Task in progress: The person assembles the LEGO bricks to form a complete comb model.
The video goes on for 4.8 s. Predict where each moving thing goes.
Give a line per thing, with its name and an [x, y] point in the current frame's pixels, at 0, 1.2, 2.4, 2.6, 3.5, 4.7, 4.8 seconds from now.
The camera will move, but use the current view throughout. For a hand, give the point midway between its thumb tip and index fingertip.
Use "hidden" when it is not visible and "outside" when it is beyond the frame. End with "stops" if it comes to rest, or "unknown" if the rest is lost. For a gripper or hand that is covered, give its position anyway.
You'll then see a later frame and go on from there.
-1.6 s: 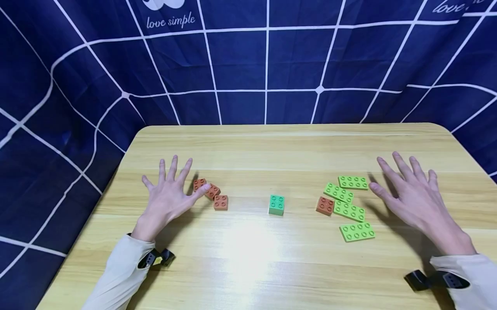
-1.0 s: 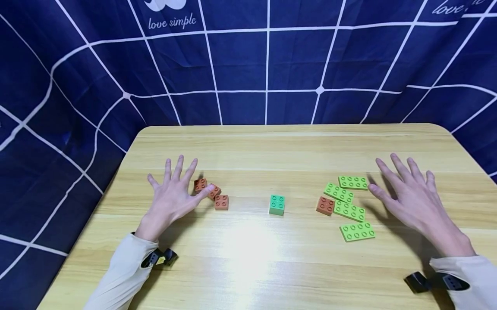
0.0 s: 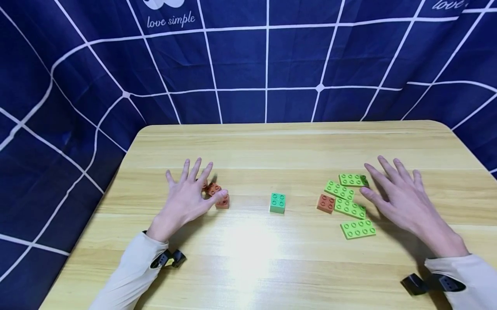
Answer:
brown square brick: [326, 203] [326, 203] [326, 203] [326, 202] [318, 193] [296, 193] [296, 194]
left hand: [225, 177] [256, 192] [285, 204] [284, 204] [285, 202] stops
right hand: [375, 176] [346, 190] [332, 203] [333, 203] [326, 194] [305, 194] [304, 194]

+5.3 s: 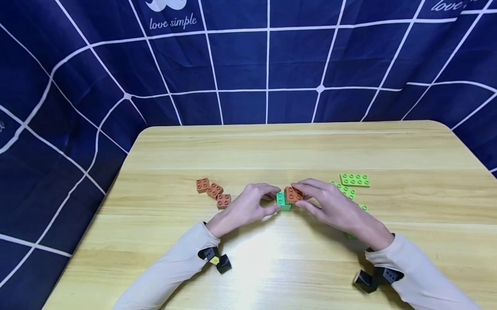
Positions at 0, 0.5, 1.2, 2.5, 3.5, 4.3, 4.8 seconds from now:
right hand: [301, 195] [297, 197] [294, 196] [294, 197] [348, 175] [363, 177] [364, 180]

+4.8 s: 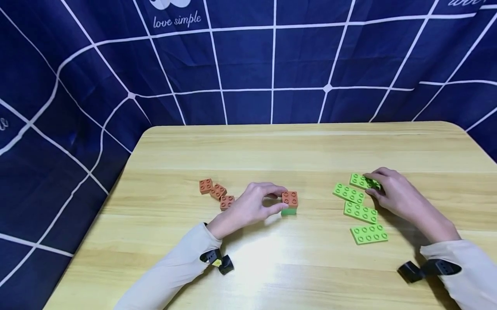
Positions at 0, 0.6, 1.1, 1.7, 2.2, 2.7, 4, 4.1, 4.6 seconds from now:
lime green rectangular plate: [365, 182] [364, 181] [358, 177] [345, 179] [330, 181] [316, 186] [299, 197] stops
right hand: [374, 183] [376, 182] [370, 177] [354, 179] [339, 181] [325, 186] [310, 198] stops

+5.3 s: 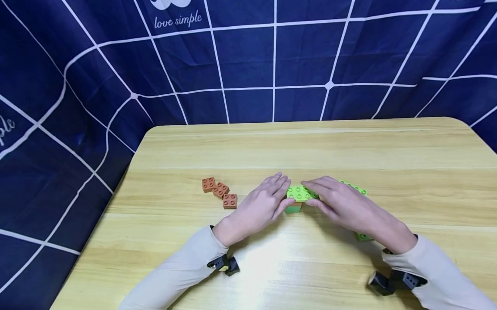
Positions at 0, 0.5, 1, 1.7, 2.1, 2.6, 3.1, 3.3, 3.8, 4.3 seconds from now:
brown square brick: [230, 201] [230, 201] [230, 201] [230, 201] [230, 201] [230, 201] [233, 201] [233, 202] [246, 198] [256, 195]
left hand: [300, 193] [300, 193] [300, 194] [301, 195] [286, 192] [247, 199] [239, 202] [241, 204] [256, 199] [266, 196]

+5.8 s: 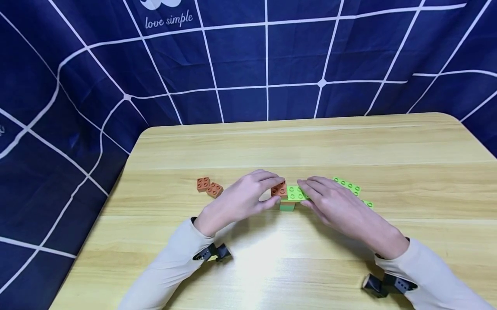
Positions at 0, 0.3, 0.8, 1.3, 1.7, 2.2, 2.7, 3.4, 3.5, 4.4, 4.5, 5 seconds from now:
right hand: [307, 192] [307, 192] [307, 192] [306, 189] [298, 187] stops

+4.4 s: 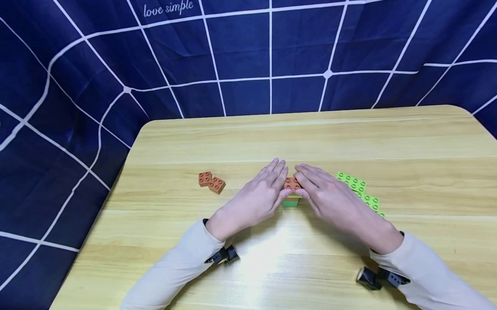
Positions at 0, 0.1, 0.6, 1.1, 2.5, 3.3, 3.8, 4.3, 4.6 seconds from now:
lime green rectangular plate: [352, 182] [352, 182] [352, 182] [352, 182] [351, 180] [347, 175] [344, 172] [336, 171] [333, 169]
right hand: [304, 183] [303, 183] [303, 183] [307, 183] [358, 179] [357, 177] [354, 173] [347, 171] [343, 170]

